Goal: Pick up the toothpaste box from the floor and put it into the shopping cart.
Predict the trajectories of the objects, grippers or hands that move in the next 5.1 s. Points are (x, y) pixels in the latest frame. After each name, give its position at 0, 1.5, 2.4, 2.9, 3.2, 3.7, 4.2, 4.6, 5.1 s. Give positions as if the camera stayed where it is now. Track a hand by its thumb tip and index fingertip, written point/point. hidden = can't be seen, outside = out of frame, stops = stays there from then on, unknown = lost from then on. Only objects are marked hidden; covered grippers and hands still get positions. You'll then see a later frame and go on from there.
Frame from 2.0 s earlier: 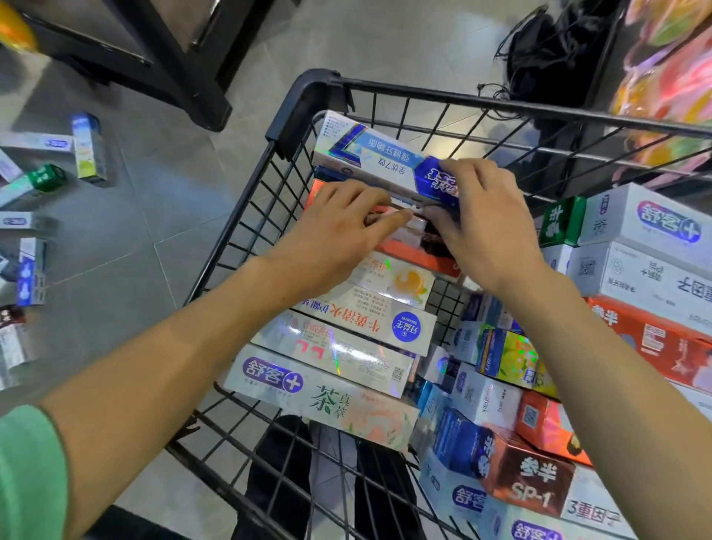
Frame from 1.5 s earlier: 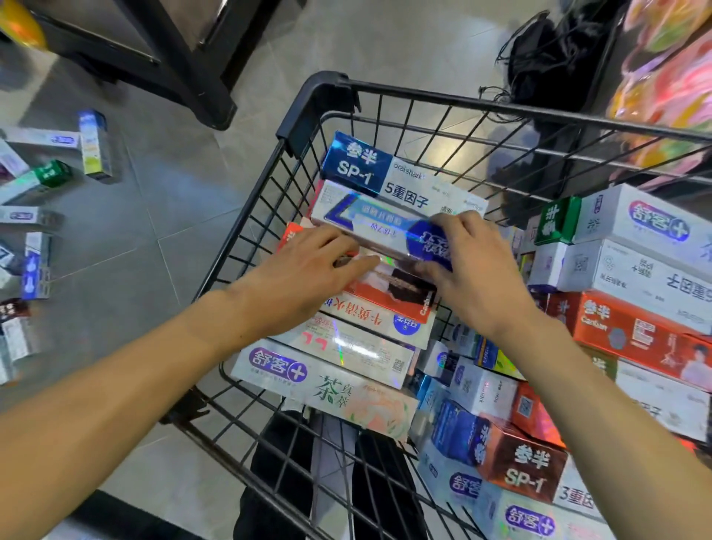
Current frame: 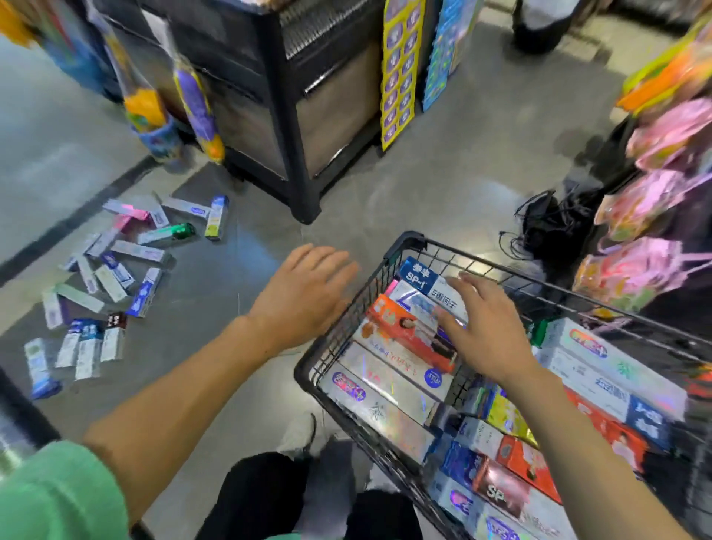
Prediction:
teal and white SP-1 toothpaste box: (89, 349) (89, 349) (88, 343) (31, 356) outside outside outside outside outside
dark red and white SP-4 toothpaste box: (113, 336) (113, 336) (113, 339) (106, 337) outside outside outside outside outside
left hand: (343, 300)/(348, 266) outside (92, 348)/(75, 351) (41, 353)/(22, 364) outside outside outside outside unknown
right hand: (435, 305)/(449, 283) outside (88, 335)/(82, 324) (95, 338)/(86, 330) outside outside outside outside unknown

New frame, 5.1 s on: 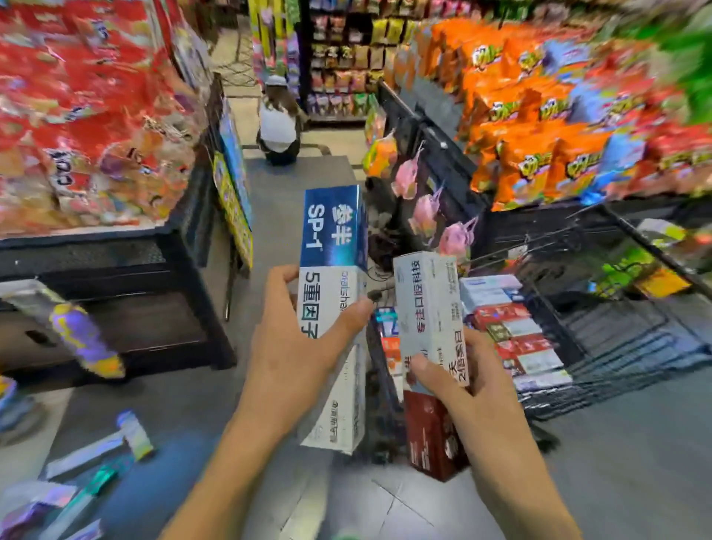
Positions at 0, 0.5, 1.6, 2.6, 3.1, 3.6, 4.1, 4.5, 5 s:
teal and white SP-1 toothpaste box: (334, 312) (485, 290) (421, 358) (420, 365) stops
dark red and white SP-4 toothpaste box: (434, 362) (578, 311) (474, 337) (425, 371) hidden hidden hidden hidden hidden
left hand: (374, 302)/(322, 275) (506, 301)/(480, 277) (419, 374)/(417, 350) (401, 374)/(378, 363) (276, 392)/(234, 403) outside unknown
right hand: (415, 361)/(429, 326) (558, 319)/(572, 299) (478, 352)/(473, 330) (437, 381)/(427, 365) (339, 345)/(321, 331) outside outside outside outside

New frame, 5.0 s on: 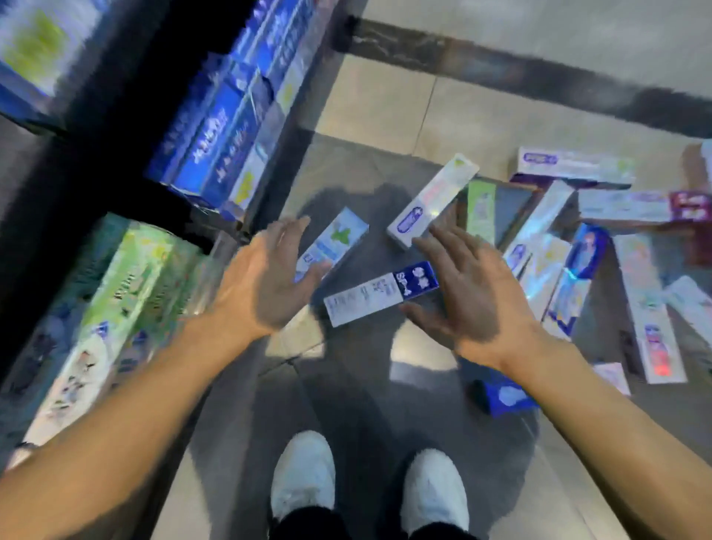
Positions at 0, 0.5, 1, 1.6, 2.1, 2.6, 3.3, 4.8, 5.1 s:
light blue mint-leaf toothpaste box: (323, 253) (319, 267) hidden hidden hidden hidden hidden hidden hidden
left hand: (327, 263)/(300, 227) (329, 279)/(311, 253) unknown
right hand: (402, 307)/(419, 243) (395, 317)/(399, 286) unknown

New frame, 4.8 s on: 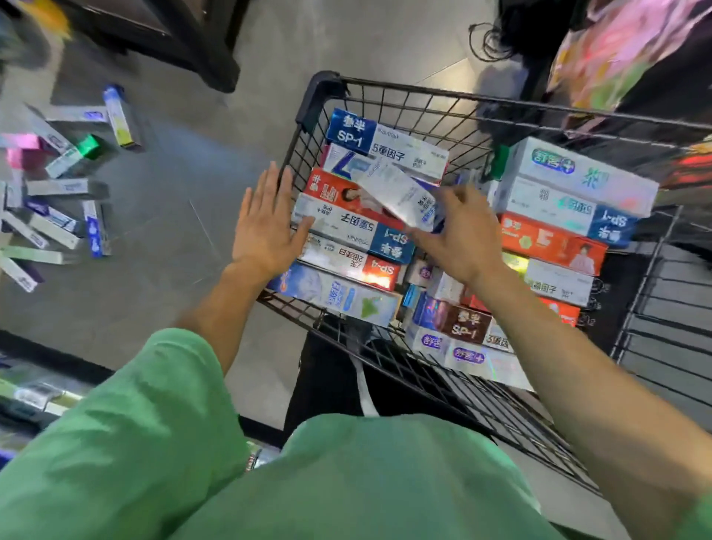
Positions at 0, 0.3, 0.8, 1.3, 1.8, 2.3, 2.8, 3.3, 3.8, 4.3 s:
navy and white SP-4 toothpaste box: (406, 200) (388, 147) (374, 128) (397, 136) stops
black wire shopping cart: (501, 267) (501, 267) (501, 267) (501, 267) (501, 267) (501, 267) (501, 267) (501, 267) (469, 254) (381, 232)
left hand: (310, 216)/(283, 170) (312, 202)/(284, 154) (311, 202)/(280, 152) (397, 189)/(386, 122) outside outside outside outside outside outside/(680, 507)
right hand: (407, 231)/(434, 192) (398, 169)/(410, 130) (376, 151)/(395, 109) (490, 185)/(521, 153) outside outside outside outside outside outside

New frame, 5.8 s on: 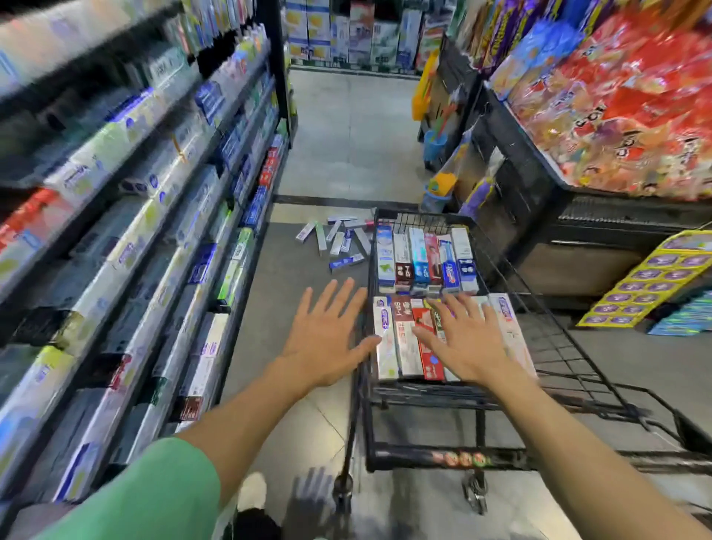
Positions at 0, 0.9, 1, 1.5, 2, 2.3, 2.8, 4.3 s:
white, pink and purple toothpaste box: (305, 230) (305, 230) (305, 230) (305, 230) (305, 230) (305, 230) (305, 230) (328, 56)
green and white lime tea toothpaste box: (322, 237) (322, 237) (322, 237) (322, 237) (322, 237) (322, 237) (322, 237) (344, 62)
left hand: (378, 334)/(362, 286) (269, 143)/(266, 130) (273, 130)/(267, 120) (294, 109)/(289, 116) (303, 155)/(297, 154) (309, 205)/(303, 204) (310, 233)/(303, 227) (335, 50)/(330, 51)
right hand: (420, 324)/(430, 295) (304, 146)/(326, 149) (308, 135)/(325, 137) (322, 113)/(339, 121) (318, 156)/(331, 160) (318, 212)/(329, 211) (318, 227)/(327, 225) (340, 55)/(351, 61)

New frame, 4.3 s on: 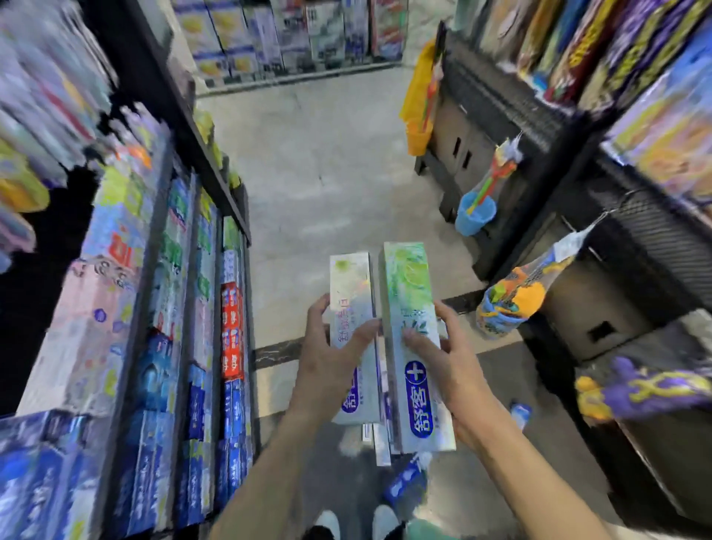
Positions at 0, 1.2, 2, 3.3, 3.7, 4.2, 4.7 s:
white, pink and purple toothpaste box: (354, 334) outside hidden outside outside outside outside
green and white lime tea toothpaste box: (412, 345) hidden hidden outside outside outside outside
left hand: (377, 324)/(346, 295) outside unknown

